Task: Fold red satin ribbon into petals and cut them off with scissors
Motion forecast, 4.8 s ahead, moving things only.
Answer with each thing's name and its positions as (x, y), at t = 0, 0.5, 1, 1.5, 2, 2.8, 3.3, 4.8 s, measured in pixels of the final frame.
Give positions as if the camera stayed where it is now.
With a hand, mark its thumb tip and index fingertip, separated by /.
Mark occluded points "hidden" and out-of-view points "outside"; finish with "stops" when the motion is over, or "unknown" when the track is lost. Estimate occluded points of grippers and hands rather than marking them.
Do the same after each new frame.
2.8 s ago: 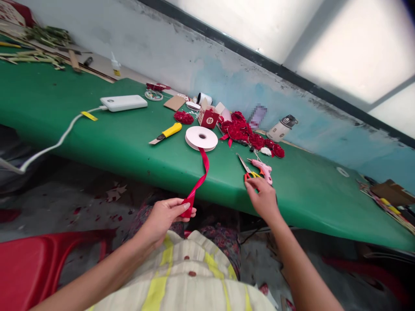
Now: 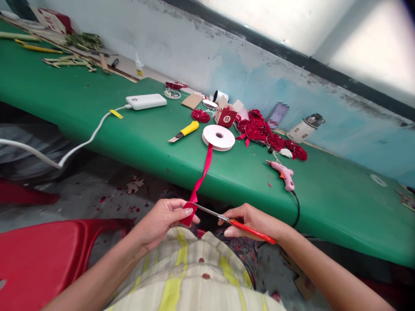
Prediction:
red and yellow handled scissors: (235, 224) (232, 228) (231, 227) (230, 228) (224, 230) (222, 227) (243, 209) (269, 182)
folded red ribbon petals: (189, 214) (187, 217) (187, 216) (187, 218) (180, 221) (179, 222) (176, 216) (191, 204)
red satin ribbon strand: (205, 172) (203, 172) (204, 172) (204, 173) (198, 173) (197, 174) (202, 169) (202, 169)
left hand: (195, 210)/(198, 214) (193, 213)/(195, 217) (193, 213)/(196, 215) (193, 214)/(195, 219) (184, 218)/(186, 221) (182, 219)/(184, 226) (181, 213)/(183, 216) (195, 200)/(199, 197)
right hand: (227, 238)/(221, 230) (224, 243)/(220, 239) (222, 236)/(217, 234) (222, 237)/(220, 234) (220, 239)/(213, 237) (215, 238)/(210, 234) (234, 211)/(233, 204) (205, 201)/(199, 199)

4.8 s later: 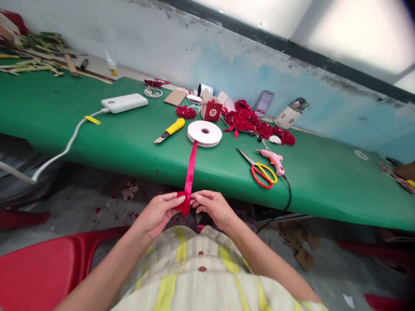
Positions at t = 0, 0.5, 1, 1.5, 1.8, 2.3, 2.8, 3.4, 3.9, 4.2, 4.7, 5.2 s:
red and yellow handled scissors: (258, 169) (258, 169) (258, 169) (258, 169) (258, 169) (258, 169) (258, 169) (258, 169) (256, 169) (255, 171) (223, 214) (212, 210)
folded red ribbon petals: (184, 203) (184, 203) (183, 205) (183, 207) (184, 206) (183, 207) (183, 207) (182, 206) (178, 201) stops
left hand: (187, 198)/(191, 196) (185, 201)/(189, 197) (185, 205)/(185, 201) (185, 206)/(189, 203) (185, 205)/(188, 205) (185, 206)/(187, 204) (186, 205)/(185, 206) (187, 204)/(188, 204) (183, 197)/(184, 199) (180, 197)/(181, 199) (178, 198)/(180, 200) (178, 199)/(182, 202)
right hand: (197, 198)/(192, 197) (190, 201)/(191, 202) (190, 204)/(190, 203) (190, 204)/(190, 203) (190, 204)/(191, 204) (189, 204)/(190, 205) (189, 205)/(190, 206) (189, 205)/(188, 204) (262, 177)/(260, 166) (257, 181)/(253, 169) (229, 230)/(216, 216) (207, 216)/(205, 217)

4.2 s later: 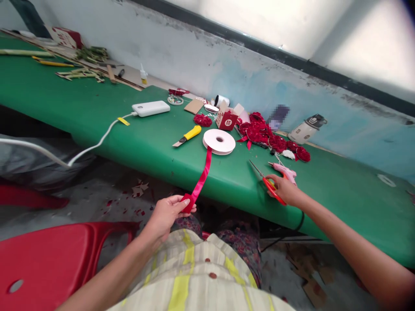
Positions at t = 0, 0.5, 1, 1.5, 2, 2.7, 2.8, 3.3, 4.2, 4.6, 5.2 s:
red and yellow handled scissors: (267, 182) (233, 222) (224, 216) (223, 215) (222, 214) (222, 214) (222, 214) (222, 214) (223, 215) (232, 211) (264, 178)
right hand: (268, 193)/(265, 180) (237, 239)/(224, 222) (217, 222)/(215, 222) (217, 222)/(217, 226) (215, 223)/(211, 221) (215, 223)/(211, 221) (216, 221)/(212, 221) (216, 220)/(214, 221) (216, 223)/(216, 223) (224, 213)/(225, 208) (237, 186)/(236, 185)

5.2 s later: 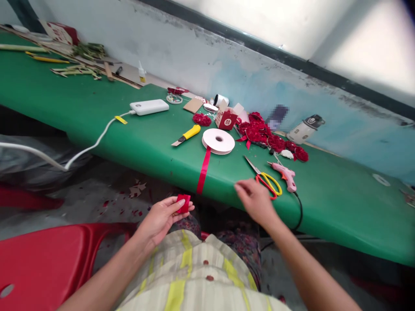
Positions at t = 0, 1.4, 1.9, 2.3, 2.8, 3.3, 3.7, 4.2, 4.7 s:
folded red ribbon petals: (183, 204) (202, 193) (211, 189) (223, 185) (212, 181) (204, 192) (209, 193) stops
red satin ribbon strand: (204, 170) (220, 169) (224, 170) (225, 166) (221, 168) (219, 176) (220, 170) stops
left hand: (186, 201)/(188, 201) (207, 190)/(207, 193) (214, 190)/(216, 188) (228, 183)/(233, 184) (218, 179)/(217, 180) (209, 191)/(209, 191) (212, 191)/(212, 192) (213, 194)/(213, 196) (213, 194)/(213, 194)
right hand: (237, 187)/(236, 186) (208, 194)/(206, 200) (212, 192)/(208, 200) (211, 195)/(213, 204) (217, 191)/(216, 194) (218, 194)/(214, 198) (217, 193)/(211, 195) stops

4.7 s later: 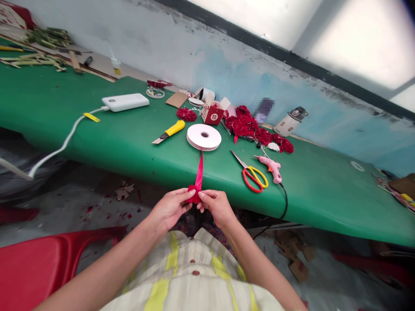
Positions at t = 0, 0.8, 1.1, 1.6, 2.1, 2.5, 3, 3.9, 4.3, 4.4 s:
red and yellow handled scissors: (250, 174) (248, 170) (248, 171) (237, 199) (220, 193) (210, 189) (209, 187) stops
folded red ribbon petals: (193, 194) (190, 192) (187, 191) (181, 188) (174, 186) stops
red satin ribbon strand: (200, 170) (198, 170) (199, 167) (197, 168) (193, 169) (194, 168) (195, 167) (193, 163) (188, 162) (187, 162)
left hand: (197, 193)/(197, 193) (194, 189)/(193, 191) (192, 186)/(191, 188) (186, 183)/(187, 186) (179, 180)/(181, 183) (178, 180)/(181, 184) stops
right hand: (199, 194)/(194, 196) (245, 178)/(243, 176) (254, 181)/(251, 165) (247, 208)/(229, 200) (212, 197)/(216, 201) (202, 192)/(205, 199) (201, 190)/(207, 198) (200, 189)/(205, 196) stops

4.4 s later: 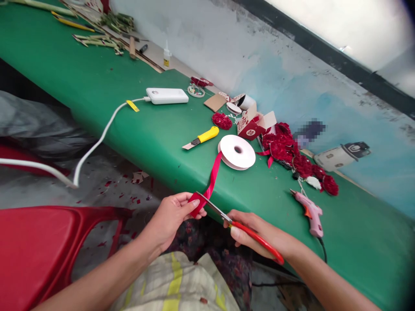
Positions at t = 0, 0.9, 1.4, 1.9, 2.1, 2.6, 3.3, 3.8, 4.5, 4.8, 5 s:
red and yellow handled scissors: (239, 225) (239, 224) (238, 223) (238, 224) (237, 223) (278, 210) (275, 199) stops
folded red ribbon petals: (197, 205) (196, 204) (195, 203) (194, 203) (193, 204) (191, 208) (243, 190) (272, 154) stops
red satin ribbon strand: (214, 175) (212, 175) (212, 175) (211, 174) (210, 164) stops
left hand: (202, 200)/(204, 203) (202, 199)/(203, 203) (200, 199)/(202, 203) (200, 199)/(201, 202) (199, 201)/(199, 205) (195, 203)/(198, 205) (250, 188)/(249, 186) (278, 152)/(282, 151) stops
right hand: (232, 232)/(230, 234) (229, 230)/(230, 234) (229, 229)/(232, 235) (227, 230)/(233, 234) (226, 230)/(231, 231) (268, 208)/(272, 202) (260, 197)/(255, 191) (274, 155)/(270, 155) (277, 154)/(271, 157) stops

